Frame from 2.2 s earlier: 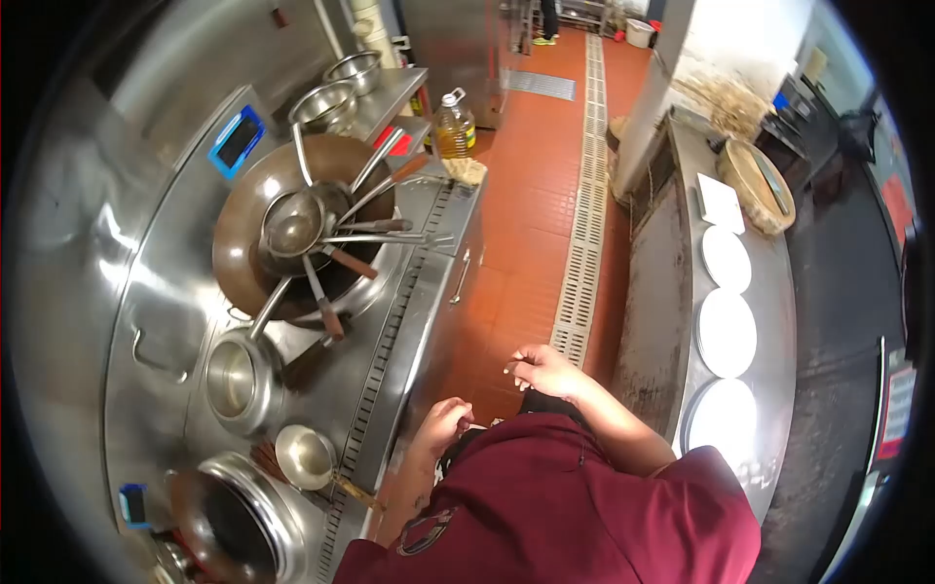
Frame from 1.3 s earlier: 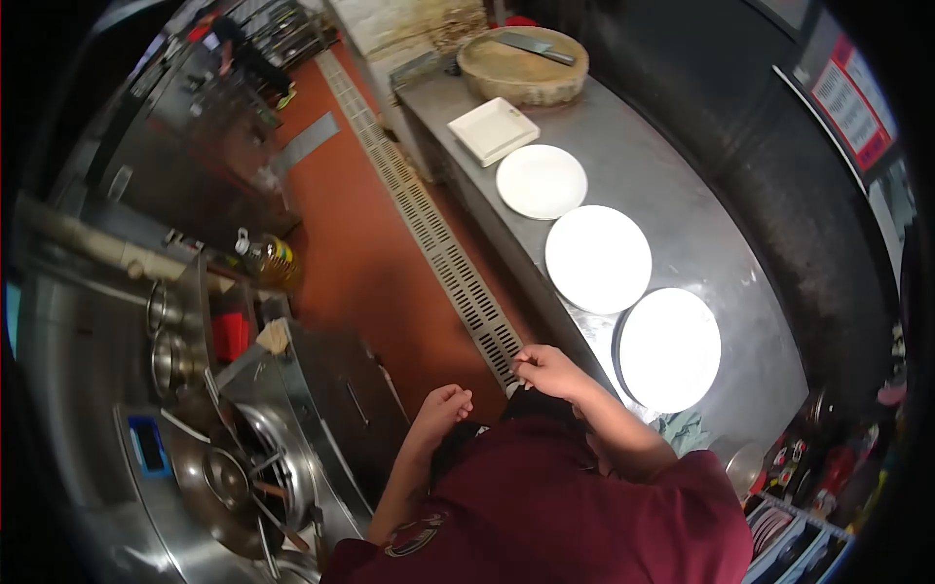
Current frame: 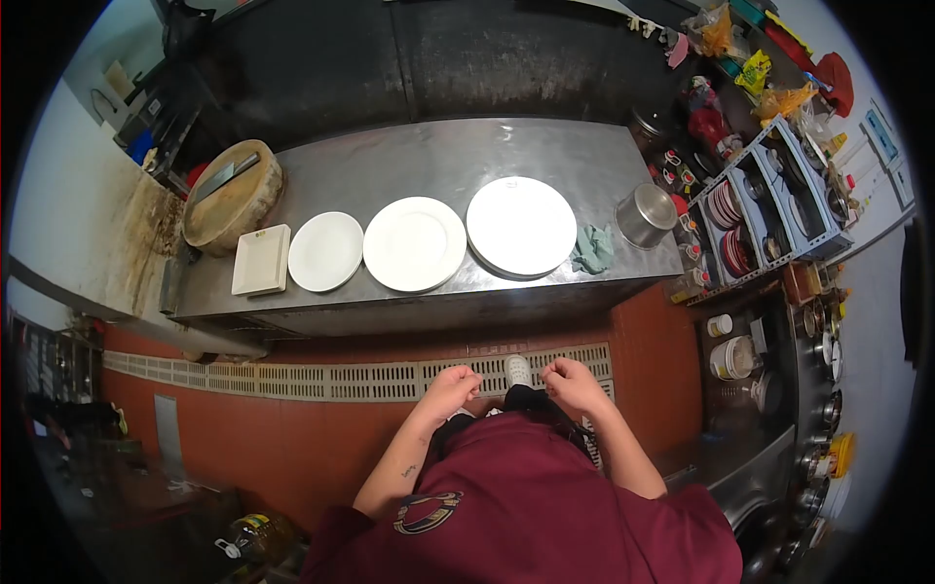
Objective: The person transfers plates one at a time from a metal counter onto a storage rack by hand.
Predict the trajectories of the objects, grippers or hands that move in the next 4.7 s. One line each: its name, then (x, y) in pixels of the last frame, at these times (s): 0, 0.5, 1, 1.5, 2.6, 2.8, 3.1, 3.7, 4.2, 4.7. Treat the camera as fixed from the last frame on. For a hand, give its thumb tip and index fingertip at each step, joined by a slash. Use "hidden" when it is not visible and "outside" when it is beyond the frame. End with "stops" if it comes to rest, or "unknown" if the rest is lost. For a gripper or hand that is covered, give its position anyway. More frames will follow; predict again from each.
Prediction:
left hand: (480, 378)/(477, 386) (506, 358)/(505, 366) (549, 322)/(548, 327) (535, 283)/(528, 284) (499, 258)/(497, 266) stops
right hand: (546, 374)/(545, 379) (574, 338)/(573, 343) (603, 309)/(600, 314) (602, 283)/(601, 289) (559, 261)/(556, 265) (557, 261)/(551, 267) (554, 260)/(549, 267) (551, 258)/(548, 266) (552, 260)/(549, 269) (551, 254)/(547, 261)

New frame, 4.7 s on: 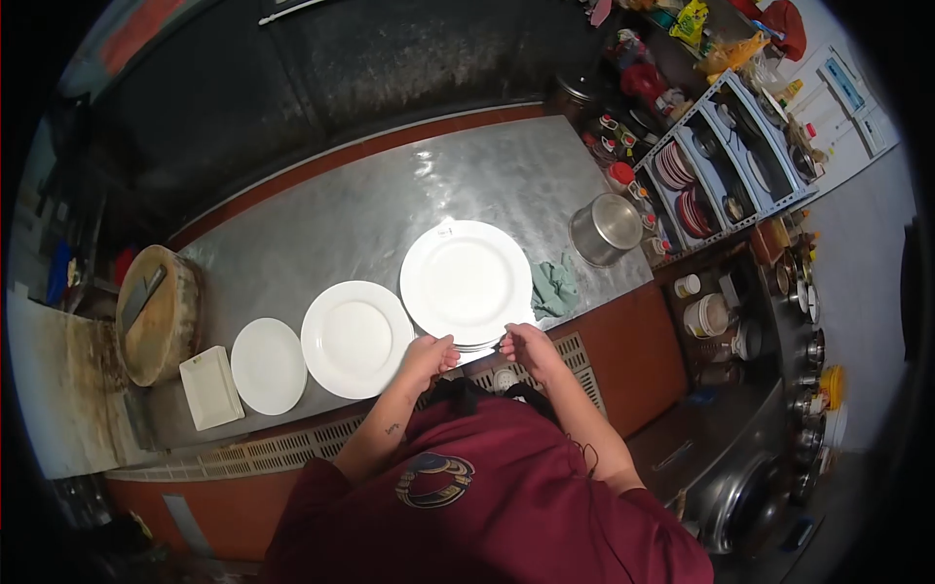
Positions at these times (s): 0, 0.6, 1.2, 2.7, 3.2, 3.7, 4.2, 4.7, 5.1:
large white plate with logo: (466, 282) (471, 280) (535, 279) (726, 336) (746, 286) (754, 265) (766, 235) (760, 195) (759, 172)
left hand: (449, 338)/(451, 348) (460, 338)/(461, 347) (513, 341)/(513, 351) (711, 351)/(706, 355) (732, 288)/(729, 293) (746, 264)/(741, 269) (762, 242)/(759, 246) (755, 195)/(753, 199) (751, 162)/(750, 167)
right hand: (512, 327)/(509, 334) (512, 322)/(511, 327) (578, 338)/(572, 340) (730, 381)/(723, 384) (754, 319)/(747, 323) (762, 293)/(758, 298) (783, 262)/(776, 264) (774, 217)/(768, 221) (768, 185)/(763, 187)

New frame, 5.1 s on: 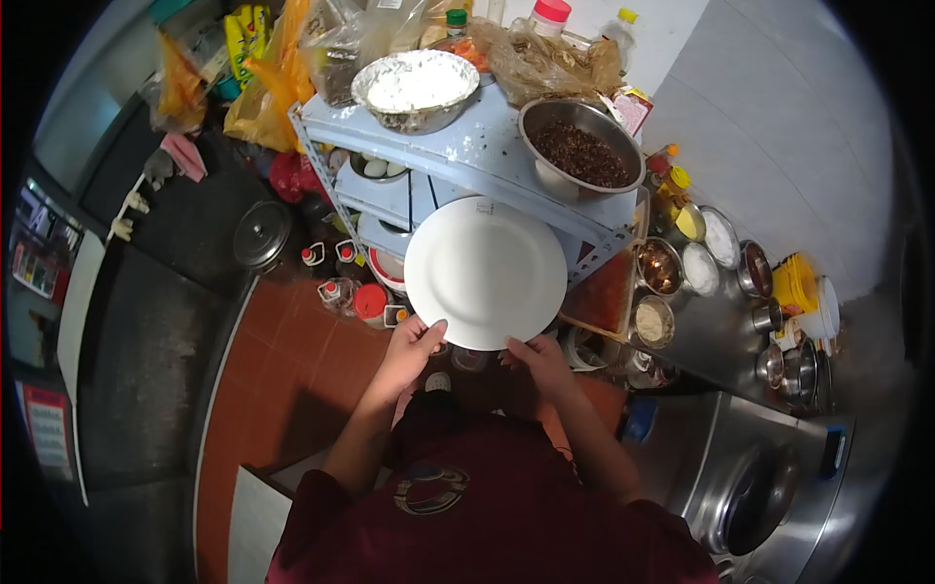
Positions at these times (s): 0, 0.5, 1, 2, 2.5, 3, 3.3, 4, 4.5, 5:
large white plate with logo: (485, 273) (493, 238) (497, 222) stops
left hand: (444, 324)/(450, 326) (450, 259)/(454, 265) (458, 223)/(456, 241) (440, 312)/(436, 328) (502, 358)/(499, 371) (557, 434)/(556, 440) (555, 472)/(555, 475) (464, 577)/(467, 579) outside outside
right hand: (512, 340)/(503, 348) (511, 283)/(503, 292) (514, 248)/(508, 266) (499, 315)/(500, 329) (561, 367)/(560, 371) (616, 415)/(613, 417) (609, 433)/(606, 436) (491, 534)/(490, 536) outside outside

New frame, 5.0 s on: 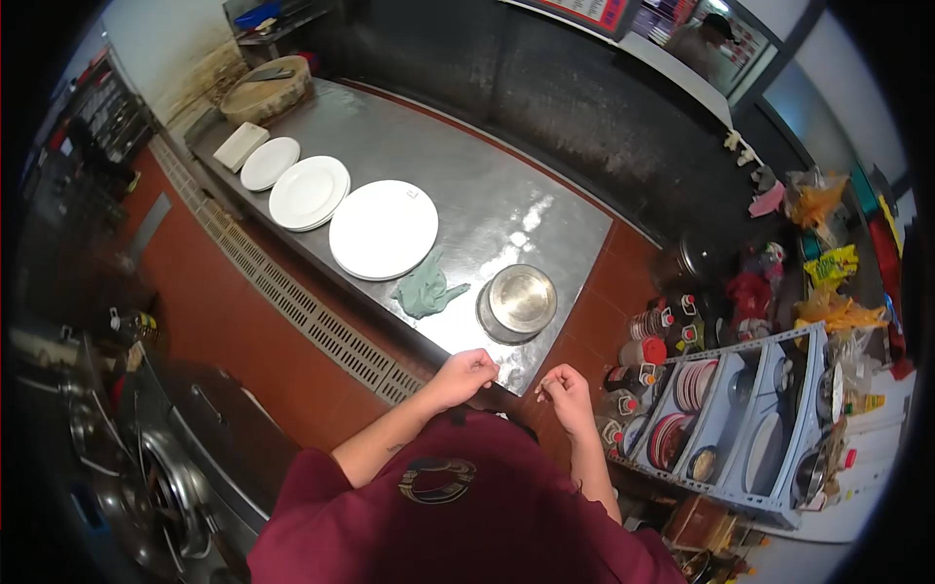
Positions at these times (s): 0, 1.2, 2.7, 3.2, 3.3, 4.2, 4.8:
left hand: (498, 370)/(494, 374) (392, 408)/(393, 412) (293, 326)/(294, 333) (325, 280)/(324, 284) (326, 271)/(326, 276) (313, 229)/(311, 234) (321, 233)/(319, 237)
right hand: (546, 381)/(546, 383) (452, 402)/(451, 404) (92, 261)/(54, 256) (167, 145)/(123, 142) (166, 133)/(127, 133) (141, 107)/(122, 105) (158, 95)/(139, 81)

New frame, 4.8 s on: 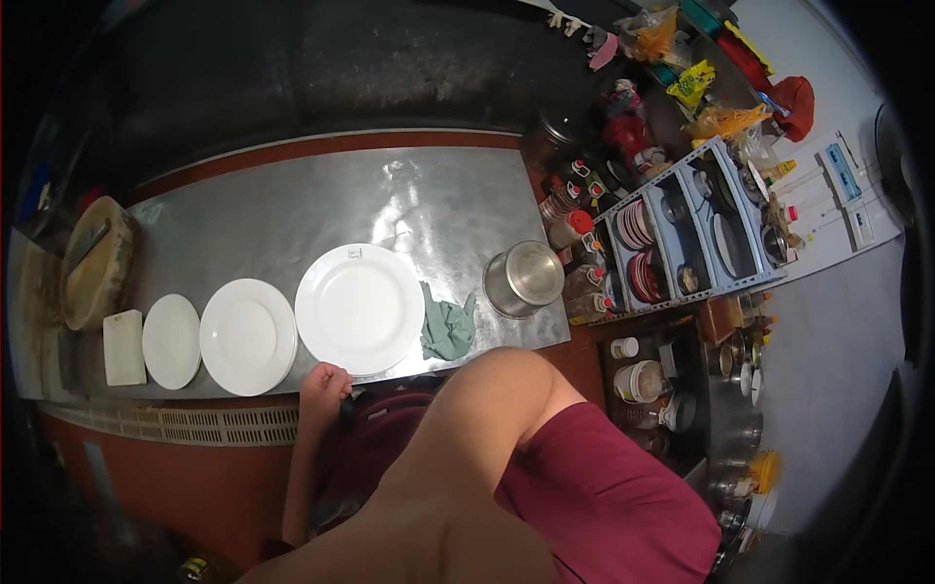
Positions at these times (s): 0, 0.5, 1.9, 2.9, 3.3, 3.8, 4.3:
left hand: (342, 372)/(344, 378) (349, 368)/(351, 374) (358, 380)/(360, 385) (359, 380)/(360, 385) (358, 374)/(360, 379) (322, 374)/(325, 377) (326, 371)/(317, 363)

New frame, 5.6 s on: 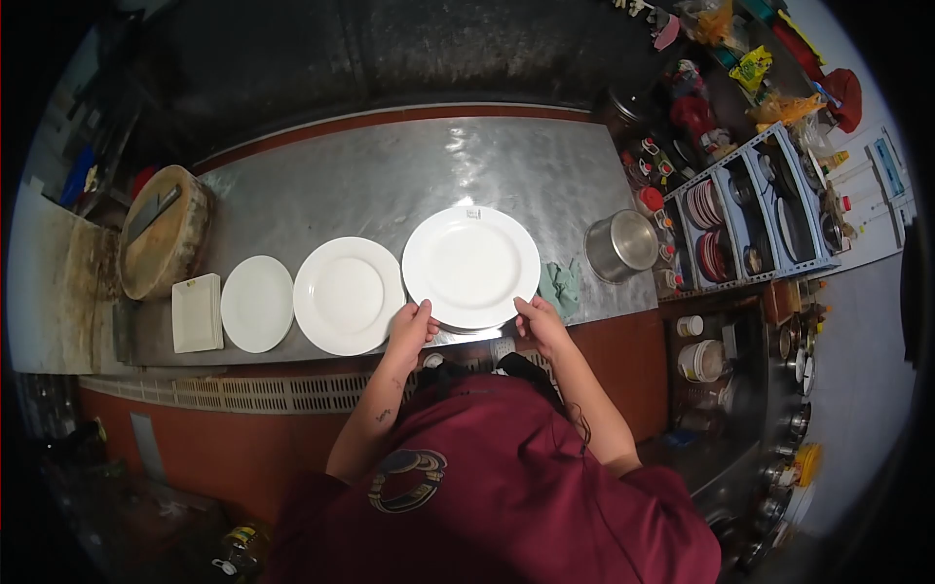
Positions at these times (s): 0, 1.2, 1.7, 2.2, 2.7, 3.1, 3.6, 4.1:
large white plate with logo: (470, 267) (596, 311) (677, 354) (706, 369) (732, 338) (747, 315) (758, 291) (776, 281)
left hand: (429, 303)/(431, 315) (560, 359)/(557, 350) (655, 389)/(651, 380) (690, 390)/(686, 383) (720, 341)/(716, 340) (734, 310)/(729, 311) (747, 290)/(742, 291) (776, 281)/(772, 280)
right hand: (517, 299)/(518, 307) (641, 366)/(633, 366) (697, 413)/(691, 409) (718, 422)/(712, 417) (740, 385)/(733, 384) (756, 357)/(752, 354) (775, 326)/(770, 324) (791, 316)/(786, 314)

